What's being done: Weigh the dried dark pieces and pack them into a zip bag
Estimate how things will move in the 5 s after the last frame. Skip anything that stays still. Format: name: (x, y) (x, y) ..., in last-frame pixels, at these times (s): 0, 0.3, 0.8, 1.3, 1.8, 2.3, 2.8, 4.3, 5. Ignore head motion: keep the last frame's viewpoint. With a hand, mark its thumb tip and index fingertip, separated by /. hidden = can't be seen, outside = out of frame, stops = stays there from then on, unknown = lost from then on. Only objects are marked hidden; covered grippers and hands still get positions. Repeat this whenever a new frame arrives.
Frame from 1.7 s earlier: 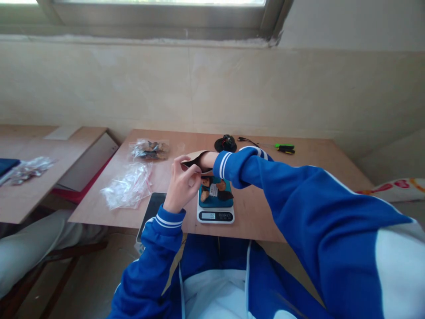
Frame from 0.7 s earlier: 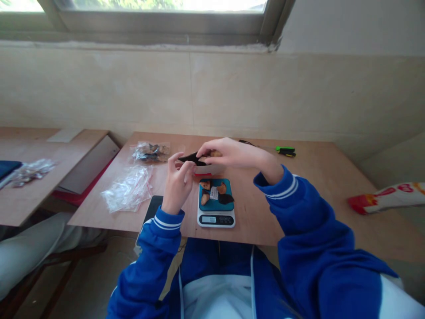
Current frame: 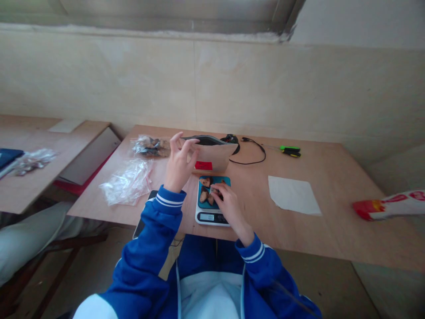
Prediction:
dark dried piece: (216, 193) (222, 197) (198, 217) (212, 222) (220, 201) stops
left hand: (198, 151)/(198, 141) (195, 163)/(187, 147) (190, 216)/(192, 211) (198, 226)/(201, 224) (188, 219)/(194, 219) (191, 221)/(197, 220) (192, 222)/(198, 222) (159, 206)/(161, 204) (152, 174)/(143, 173)
right hand: (213, 191)/(210, 188) (228, 195)/(223, 191) (200, 226)/(203, 216) (218, 221)/(216, 221) (226, 201)/(226, 198) (240, 232)/(236, 227) (242, 230)/(236, 226) (250, 225)/(241, 217) (235, 199)/(229, 189)

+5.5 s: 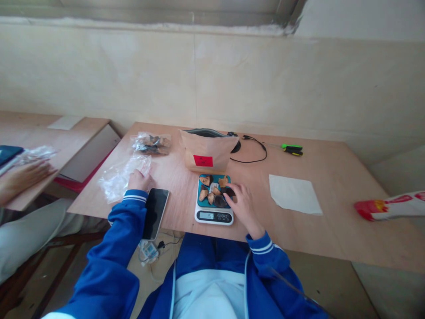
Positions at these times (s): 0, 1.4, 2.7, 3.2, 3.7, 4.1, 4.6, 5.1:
clear zip bag: (139, 167) (192, 159) (189, 184) (177, 207) (204, 196) (213, 190) (199, 176) (199, 180)
large dark dried piece: (228, 191) hidden hidden (229, 193) (232, 195) (218, 193) hidden hidden
left hand: (150, 173)/(144, 172) (200, 180)/(196, 184) (171, 185)/(172, 164) (158, 187)/(166, 180) (185, 180)/(183, 184) (192, 174)/(190, 179) (177, 166)/(176, 169) (178, 168)/(177, 173)
right hand: (227, 193)/(225, 187) (197, 190)/(198, 179) (213, 183)/(212, 189) (230, 194)/(226, 186) (230, 192)/(230, 189) (233, 172)/(228, 166) (210, 202)/(212, 187) (217, 198)/(217, 190)

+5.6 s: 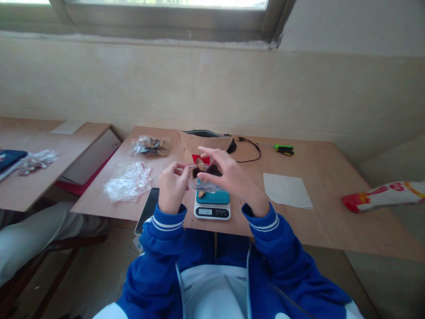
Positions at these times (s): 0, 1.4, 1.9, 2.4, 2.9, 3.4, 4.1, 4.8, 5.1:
clear zip bag: (203, 180) (185, 176) (199, 181) (199, 180) (204, 183) (206, 183) (221, 183) (224, 186) (229, 190)
bunch of brown dried pieces: (203, 191) (211, 190) (203, 166) (197, 183) (205, 184) (205, 185) (221, 187) (230, 192) (236, 196)
small orange-brown dried piece: (221, 179) (221, 179) (221, 179) (221, 179) (229, 168) hidden hidden hidden hidden
left hand: (190, 166)/(189, 171) (167, 164)/(165, 167) (183, 166)/(181, 170) (183, 166)/(180, 170) (190, 169)/(187, 173) (194, 169)/(190, 173) (205, 180)/(206, 176) (198, 169)/(199, 171) (200, 171)/(201, 175)
right hand: (202, 173)/(200, 150) (206, 197)/(207, 194) (207, 165)/(203, 163) (227, 162)/(220, 161) (226, 170)/(224, 166) (215, 192)/(219, 169) (243, 185)/(239, 184) (252, 178)/(247, 179) (257, 180)/(253, 182)

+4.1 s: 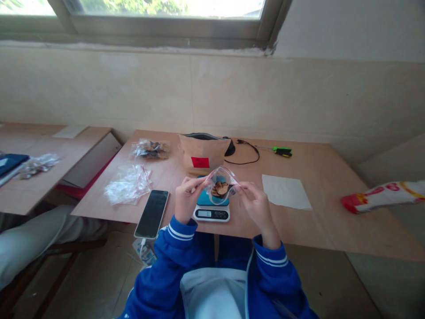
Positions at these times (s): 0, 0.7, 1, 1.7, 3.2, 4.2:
clear zip bag: (220, 185) (222, 187) (227, 191) (219, 197) (218, 206) (221, 206)
bunch of brown dried pieces: (219, 189) (227, 193) (233, 197) (224, 202) (219, 212) (225, 213)
left hand: (203, 182)/(205, 178) (196, 171)/(197, 174) (199, 173)/(200, 177) (196, 180)/(197, 182) (222, 194)/(219, 195) (212, 205)/(217, 204)
right hand: (241, 186)/(237, 186) (250, 179)/(244, 181) (255, 181)/(251, 183) (242, 191)/(239, 189) (226, 198)/(225, 198) (235, 194)/(232, 200)

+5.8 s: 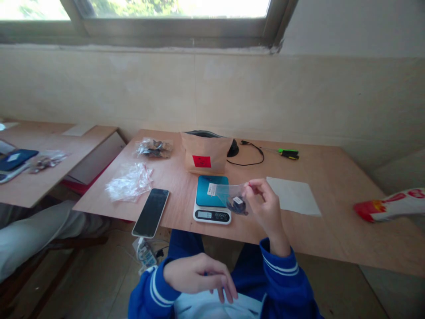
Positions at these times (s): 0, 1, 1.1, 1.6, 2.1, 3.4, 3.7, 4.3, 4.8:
clear zip bag: (232, 198) (217, 203) (216, 204) (213, 208) (217, 212) stops
bunch of brown dried pieces: (236, 205) (221, 210) stops
left hand: (230, 273)/(238, 291) (213, 196)/(210, 195) (215, 197)/(212, 191) (207, 197)/(207, 199) (215, 205)/(216, 203) (215, 201)/(218, 205) (212, 200)/(218, 205) (209, 204)/(208, 205) (205, 204)/(214, 211)
right hand: (246, 187)/(246, 188) (224, 195)/(224, 200) (225, 194)/(224, 201) (224, 202)/(224, 205) (224, 201)/(222, 207) (227, 202)/(227, 206) (223, 204)/(224, 206) (228, 200)/(227, 199) (227, 200)/(218, 207)

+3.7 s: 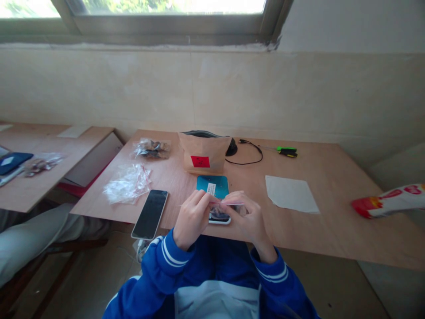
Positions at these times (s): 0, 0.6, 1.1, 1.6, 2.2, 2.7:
clear zip bag: (221, 211) (216, 209) (218, 212) (203, 193) (152, 147) (153, 150)
bunch of brown dried pieces: (220, 214) (219, 212) (219, 213) (209, 197) (154, 148) (157, 152)
left hand: (211, 201)/(218, 206) (208, 205)/(208, 207) (204, 205)/(214, 212) (180, 181)/(183, 186) (140, 133)/(141, 140) (139, 168)/(131, 171)
right hand: (222, 205)/(223, 207) (227, 201)/(226, 199) (226, 201)/(218, 208) (212, 186)/(208, 182) (230, 193)/(223, 192) (240, 200)/(233, 199)

